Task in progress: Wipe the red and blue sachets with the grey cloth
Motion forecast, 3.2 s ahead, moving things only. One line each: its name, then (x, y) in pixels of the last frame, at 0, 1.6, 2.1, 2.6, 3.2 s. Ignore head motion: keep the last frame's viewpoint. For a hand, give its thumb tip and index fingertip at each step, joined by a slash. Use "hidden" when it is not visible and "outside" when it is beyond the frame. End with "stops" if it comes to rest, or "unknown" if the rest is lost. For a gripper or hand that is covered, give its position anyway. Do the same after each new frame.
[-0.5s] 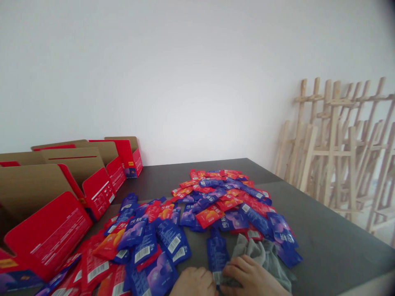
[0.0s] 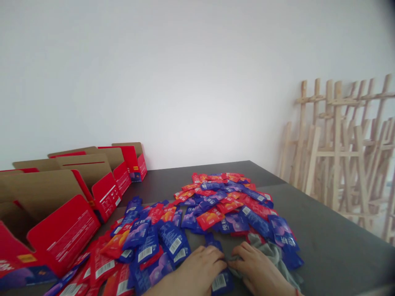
blue sachet: (218, 267) (225, 263) (222, 263) (219, 264) (151, 240)
right hand: (247, 276)/(228, 266) (225, 271)/(224, 274) unknown

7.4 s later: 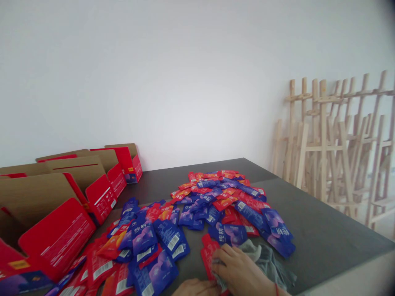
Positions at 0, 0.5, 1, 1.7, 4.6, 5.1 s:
grey cloth: (265, 261) (259, 259) (264, 252) (271, 245) (261, 253) (259, 248)
red sachet: (212, 259) (213, 258) (217, 265) hidden (138, 241) (138, 241)
right hand: (219, 271)/(213, 273) (220, 284)/(216, 280) (226, 244)/(217, 239) (243, 252)/(226, 241) (213, 264)/(212, 260) (220, 237)/(214, 236)

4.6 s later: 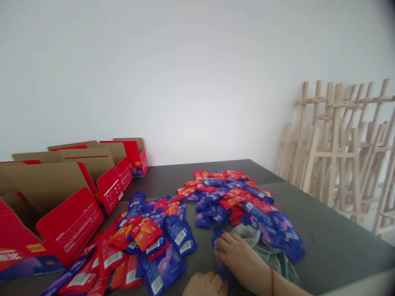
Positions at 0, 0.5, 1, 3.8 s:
grey cloth: (268, 255) (266, 250) (281, 266) (273, 253)
right hand: (219, 262)/(217, 258) (226, 236)/(220, 234) (228, 271)/(224, 266) (246, 265)/(225, 252)

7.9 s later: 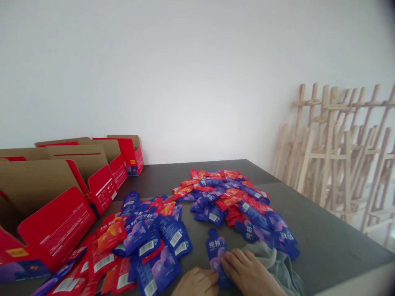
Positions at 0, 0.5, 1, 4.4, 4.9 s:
grey cloth: (273, 263) (259, 248) (269, 260) (273, 264) (276, 265)
left hand: (221, 291)/(218, 290) (218, 292)/(213, 291) (215, 294)/(210, 292) unknown
right hand: (228, 270)/(221, 261) (213, 242)/(209, 238) (229, 268)/(223, 267) (228, 285)/(223, 282) (237, 286)/(228, 283)

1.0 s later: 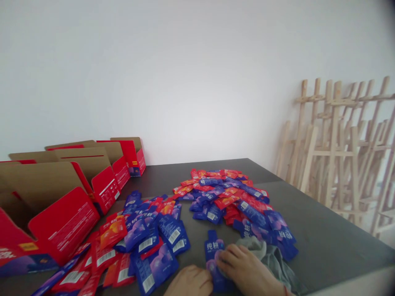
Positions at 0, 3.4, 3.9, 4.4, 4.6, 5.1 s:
grey cloth: (267, 258) (270, 263) (273, 264) (269, 249) (268, 244) (269, 246)
blue sachet: (216, 260) (220, 255) (220, 259) (222, 261) (225, 241) (195, 261)
right hand: (227, 266)/(220, 265) (225, 282)/(220, 279) (234, 284)/(225, 280) (235, 243)/(221, 237) (243, 243)/(226, 232) (241, 246)/(224, 232)

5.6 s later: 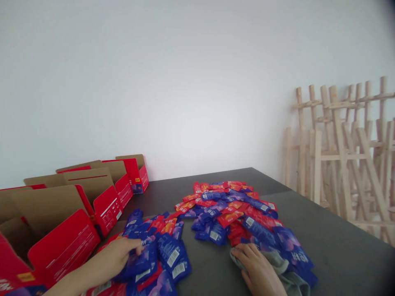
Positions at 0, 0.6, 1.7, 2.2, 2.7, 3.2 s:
grey cloth: (279, 270) (278, 264) (285, 281) (289, 294) (275, 284) (276, 283)
blue sachet: (136, 263) (127, 260) stops
red sachet: hidden hidden outside (221, 289) (222, 293) (226, 293)
left hand: (129, 253)/(139, 257) (199, 211)/(192, 207) (204, 288)/(222, 293) unknown
right hand: (249, 273)/(230, 255) (252, 275)/(231, 255) (246, 276)/(226, 260) outside/(224, 294) (225, 281)/(218, 278) (227, 274)/(218, 273)

